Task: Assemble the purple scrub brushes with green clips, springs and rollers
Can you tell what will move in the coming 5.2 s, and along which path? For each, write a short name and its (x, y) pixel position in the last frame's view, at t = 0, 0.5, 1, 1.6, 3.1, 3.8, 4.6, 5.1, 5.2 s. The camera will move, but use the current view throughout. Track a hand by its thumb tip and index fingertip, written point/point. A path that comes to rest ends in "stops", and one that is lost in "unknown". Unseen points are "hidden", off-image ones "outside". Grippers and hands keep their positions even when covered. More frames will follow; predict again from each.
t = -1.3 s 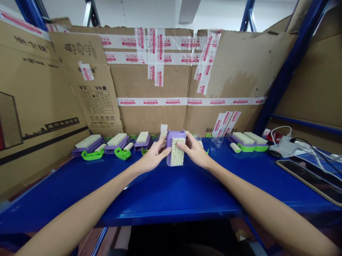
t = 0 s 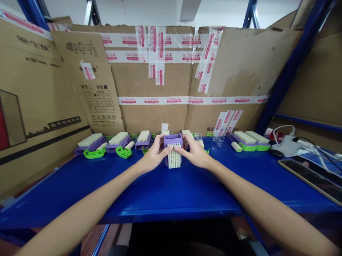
left hand: (172, 146)/(170, 138) (174, 147)/(170, 138) (175, 149)/(171, 138) (175, 149)/(170, 138) (175, 151)/(170, 138) (175, 153)/(170, 137) (176, 158)/(171, 138) stops
right hand: (174, 148)/(177, 141) (175, 146)/(177, 139) (175, 147)/(177, 141) (175, 148)/(177, 141) (172, 159)/(175, 140) (179, 159)/(178, 138) (216, 132)/(215, 132) (215, 139)/(215, 137) (215, 139)/(214, 137)

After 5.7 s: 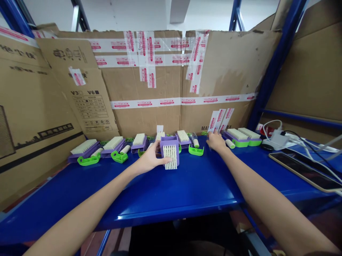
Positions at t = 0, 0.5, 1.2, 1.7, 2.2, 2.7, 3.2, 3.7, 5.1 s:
green clip with metal spring: (204, 133) (205, 130) (202, 118) (183, 120) (174, 123) (171, 123) (175, 122) (177, 122) (175, 104)
left hand: (172, 159)/(169, 141) (173, 158)/(169, 142) (172, 157)/(169, 142) (171, 153)/(168, 141) (171, 152)/(167, 140) (160, 143)/(166, 139) (171, 152)/(167, 139) (167, 145)/(166, 140) (172, 152)/(167, 141)
right hand: (208, 140)/(208, 135) (208, 138)/(209, 134) (205, 130)/(205, 126) (194, 131)/(191, 126) (189, 132)/(185, 127) (188, 133)/(183, 126) (191, 133)/(184, 126) (189, 134)/(185, 130) (177, 117)/(172, 121)

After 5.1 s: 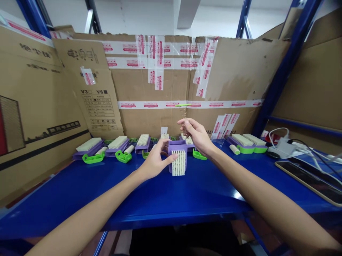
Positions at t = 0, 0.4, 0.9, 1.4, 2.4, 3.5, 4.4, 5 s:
green clip with metal spring: (183, 107) (186, 113) (178, 122) (176, 126) (176, 129) (178, 133) (179, 138) (178, 139)
left hand: (177, 154)/(173, 143) (178, 156)/(174, 142) (172, 150)/(167, 128) (170, 143)/(170, 127) (170, 133)/(167, 130) (173, 136)/(172, 132) (174, 141)/(174, 138) (173, 141)/(173, 138)
right hand: (185, 119)/(178, 124) (180, 130)/(179, 128) (175, 139)/(176, 136) (173, 143)/(175, 140) (181, 133)/(179, 126) (181, 134)/(180, 133) (181, 139)/(182, 140) (180, 140)/(181, 140)

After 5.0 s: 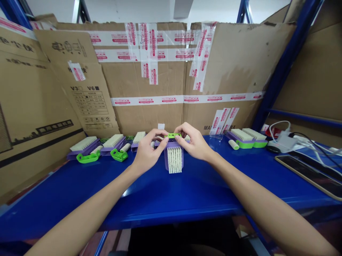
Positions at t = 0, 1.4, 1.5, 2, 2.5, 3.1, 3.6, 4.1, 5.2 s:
left hand: (168, 138)/(169, 135) (169, 139)/(170, 137) (170, 139)/(170, 137) (170, 140)/(170, 138) (171, 141)/(169, 139) (172, 142)/(172, 138) (171, 143)/(171, 139) (171, 143)/(172, 139) (171, 143)/(172, 142)

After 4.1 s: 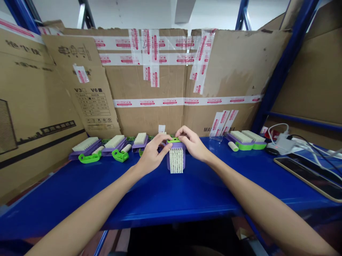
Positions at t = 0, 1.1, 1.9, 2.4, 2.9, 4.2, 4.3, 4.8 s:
left hand: (171, 144)/(173, 140) (171, 144)/(173, 143) (172, 145)/(174, 143) (172, 146)/(173, 141) (171, 144)/(171, 146) (175, 152)/(169, 136) (180, 162)/(171, 137) (181, 163)/(174, 142)
right hand: (179, 136)/(178, 138) (178, 137)/(176, 138) (181, 139)/(178, 137) (175, 141)/(181, 147) (174, 142)/(178, 147) (175, 142)/(173, 143) stops

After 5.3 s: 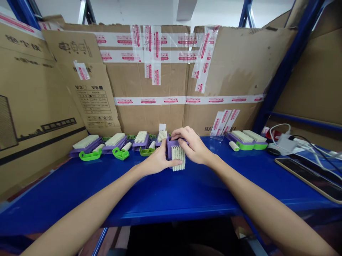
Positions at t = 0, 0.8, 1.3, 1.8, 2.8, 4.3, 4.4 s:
purple scrub brush with white bristles: (177, 154) (177, 154) (177, 153) (177, 147) (177, 153) stops
right hand: (180, 139)/(171, 138) (177, 138)/(169, 137) (180, 133)/(172, 129) (183, 131)/(180, 137) (183, 132)/(178, 136) (217, 136)/(218, 132) (219, 136)/(220, 133)

